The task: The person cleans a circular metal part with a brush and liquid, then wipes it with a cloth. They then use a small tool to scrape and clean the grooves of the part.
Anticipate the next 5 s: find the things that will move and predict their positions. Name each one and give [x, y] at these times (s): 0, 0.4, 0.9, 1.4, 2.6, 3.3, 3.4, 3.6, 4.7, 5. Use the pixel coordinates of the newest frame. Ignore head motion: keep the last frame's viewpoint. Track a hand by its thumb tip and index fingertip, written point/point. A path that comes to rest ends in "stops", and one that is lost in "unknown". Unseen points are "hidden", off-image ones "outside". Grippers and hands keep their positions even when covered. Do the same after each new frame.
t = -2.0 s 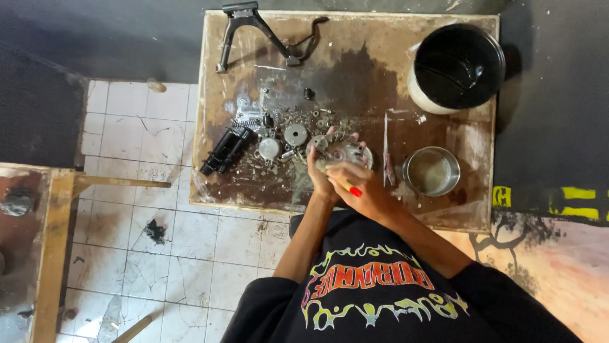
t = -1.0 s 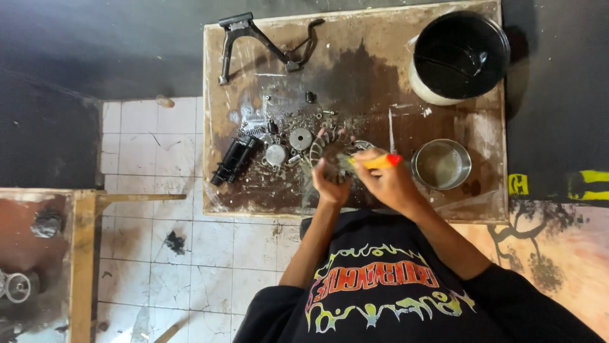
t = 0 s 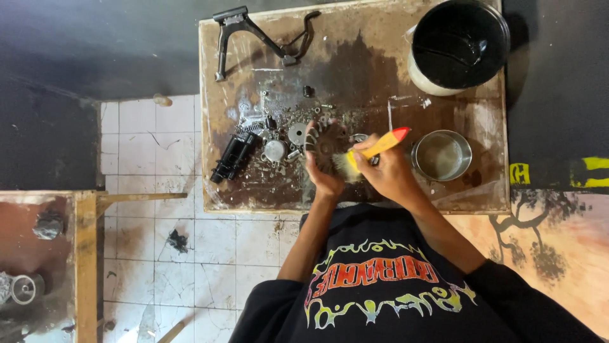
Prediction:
round finned metal pulley plate: [328, 148] [330, 151] [331, 150] [332, 152] [330, 161] [321, 156] [322, 156] [325, 152] [333, 156] [340, 162]
yellow paintbrush with red tip: [371, 151] [368, 157] [383, 143] [367, 148] [364, 138] [357, 155] [367, 144] [354, 166] [348, 177] [357, 148]
left hand: [306, 153]/[314, 121] [311, 155]/[314, 125] [311, 152]/[319, 122] [313, 156]/[344, 151] [301, 151]/[330, 133] [298, 157]/[317, 128] [299, 155]/[321, 134] [298, 153]/[331, 136] [306, 149]/[343, 149] [313, 148]/[353, 141]
right hand: [355, 156]/[358, 151] [350, 161]/[355, 155] [367, 143]/[368, 138] [348, 150]/[351, 145] [349, 144]/[346, 136] [340, 160]/[337, 150] [349, 151]/[345, 141] [337, 172]/[333, 161] [335, 180]/[329, 171] [350, 145]/[343, 136]

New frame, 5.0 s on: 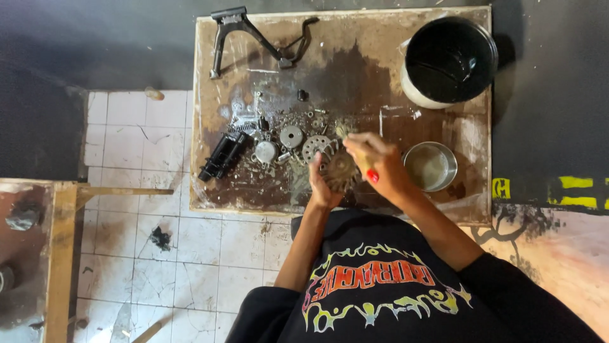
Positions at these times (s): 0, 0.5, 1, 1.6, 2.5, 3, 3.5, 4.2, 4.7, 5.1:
round finned metal pulley plate: [340, 168] [344, 176] [337, 159] [335, 167] [326, 153] [323, 156] [328, 144] [338, 144] [339, 146] [344, 152]
yellow paintbrush with red tip: [359, 155] [366, 169] [356, 176] [365, 158] [341, 170] [360, 166] [361, 164] [379, 154] [408, 157] [393, 153]
left hand: [314, 153]/[353, 148] [323, 162]/[358, 158] [310, 157]/[344, 139] [320, 160]/[342, 160] [309, 156]/[339, 139] [304, 163]/[321, 135] [306, 146]/[334, 130] [336, 141]/[335, 139] [335, 151]/[307, 144] [344, 151]/[340, 145]
right hand: [352, 152]/[346, 142] [356, 165]/[353, 155] [340, 178]/[337, 167] [348, 152]/[348, 141] [333, 163]/[332, 153] [346, 153]/[348, 153] [342, 167]/[341, 157] [367, 154]/[364, 144] [387, 150]/[390, 141] [370, 150]/[368, 140]

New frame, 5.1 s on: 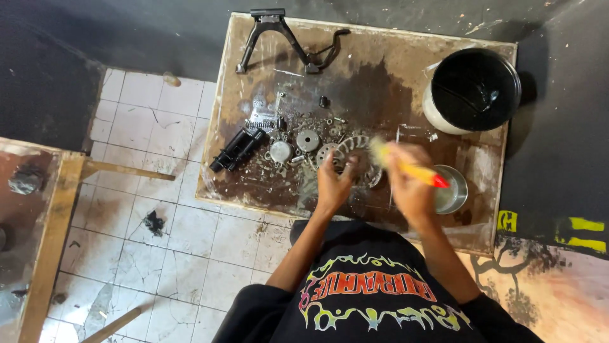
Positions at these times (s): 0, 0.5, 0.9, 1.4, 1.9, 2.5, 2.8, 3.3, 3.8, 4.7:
round finned metal pulley plate: [356, 160] [347, 153] [348, 162] [337, 159] [339, 160] [339, 161] [339, 171] [341, 173] [347, 176] [338, 156]
yellow paintbrush with red tip: [407, 167] [401, 170] [373, 200] [356, 197] [344, 197] [350, 198] [358, 163] [369, 168] [377, 158] [385, 160]
left hand: [357, 159]/[352, 152] [347, 156]/[351, 146] [355, 157]/[362, 143] [314, 149]/[347, 141] [316, 146]/[351, 138] [316, 150]/[346, 143] [322, 153]/[345, 147] [317, 152]/[350, 151] [346, 175]/[358, 153] [332, 158]/[338, 149]
right hand: [385, 161]/[385, 150] [380, 169]/[374, 159] [355, 178]/[355, 169] [341, 184]/[337, 170] [337, 188]/[336, 185] [327, 194]/[330, 186] [353, 153]/[354, 147] [352, 158]/[353, 151] [365, 152]/[368, 142] [368, 152]/[368, 141]

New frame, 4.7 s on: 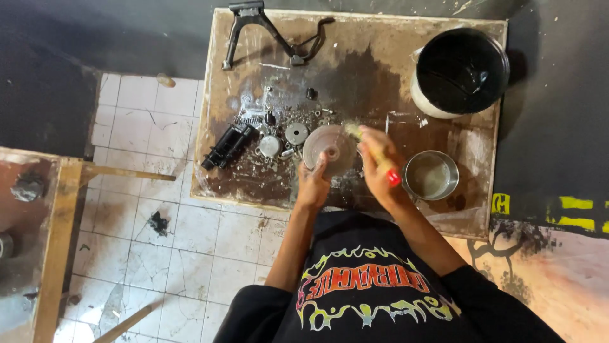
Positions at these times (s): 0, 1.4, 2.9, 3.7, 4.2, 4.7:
round finned metal pulley plate: [329, 152] [327, 168] [323, 162] [322, 162] [330, 177] [337, 183]
yellow paintbrush with red tip: [375, 153] [354, 155] [356, 159] [341, 173] [344, 186] [351, 182]
left hand: [323, 154]/[329, 144] [298, 159]/[329, 134] [296, 160]/[312, 132] [294, 157]/[319, 131] [308, 153]/[342, 146] [326, 160]/[352, 161]
right hand: [358, 146]/[357, 135] [339, 156]/[338, 147] [342, 151]/[339, 144] [320, 168]/[318, 162] [331, 171]/[323, 167] [340, 174]/[337, 165]

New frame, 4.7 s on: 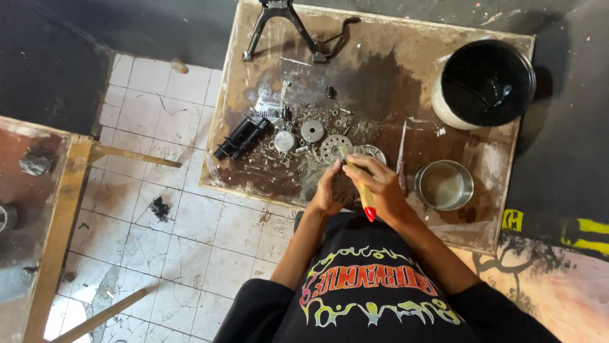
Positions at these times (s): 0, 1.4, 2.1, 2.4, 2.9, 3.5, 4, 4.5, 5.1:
round finned metal pulley plate: [344, 185] [344, 167] [338, 156] [347, 160] [359, 163] [347, 137] [349, 127] [351, 128] [365, 131]
yellow paintbrush with red tip: [360, 184] [395, 162] [393, 172] [384, 179] [402, 161] [376, 157] [367, 145] [381, 136] [421, 141]
left hand: [335, 161]/[360, 164] [355, 188]/[330, 136] [306, 151]/[345, 135] [314, 148]/[348, 130] [330, 140]/[362, 127] [322, 118]/[355, 109] [326, 106]/[356, 98] [343, 115]/[363, 123] [364, 128]/[371, 126]
right hand: [349, 175]/[347, 166] [370, 160]/[367, 160] [374, 166]/[375, 157] [357, 181]/[356, 171] [381, 153]/[382, 143] [353, 150]/[352, 141] [341, 139]/[342, 130] [366, 121]/[367, 110] [424, 130]/[416, 126]

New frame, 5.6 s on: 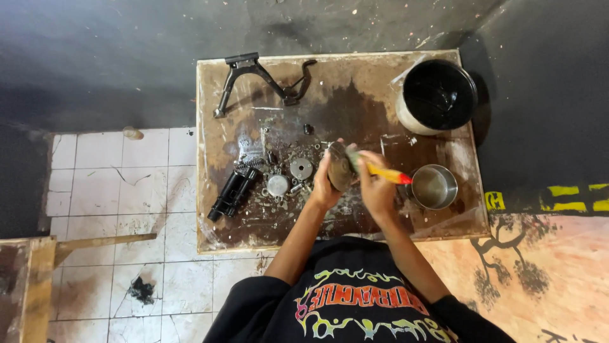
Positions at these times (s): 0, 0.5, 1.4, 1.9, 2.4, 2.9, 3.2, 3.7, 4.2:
round finned metal pulley plate: [339, 167] [339, 169] [348, 167] [353, 154] [359, 173] [347, 180] [343, 172] [331, 183] [340, 177]
yellow paintbrush with red tip: [379, 171] [344, 187] [359, 199] [403, 165] [386, 159] [384, 168] [360, 202] [371, 181] [370, 173]
left hand: [324, 152]/[342, 140] [319, 152]/[340, 140] [336, 154]/[360, 153] [349, 161]/[350, 155] [340, 160]/[352, 172] [340, 162]/[345, 162] [333, 157]/[337, 160] [330, 173]/[342, 176] [324, 162]/[343, 150]
right hand: [361, 161]/[362, 153] [335, 177]/[332, 166] [353, 175]/[354, 166] [386, 156]/[388, 146] [372, 152]/[372, 144] [369, 160]/[370, 152] [341, 194]/[345, 185] [349, 177]/[348, 172] [348, 173]/[347, 164]

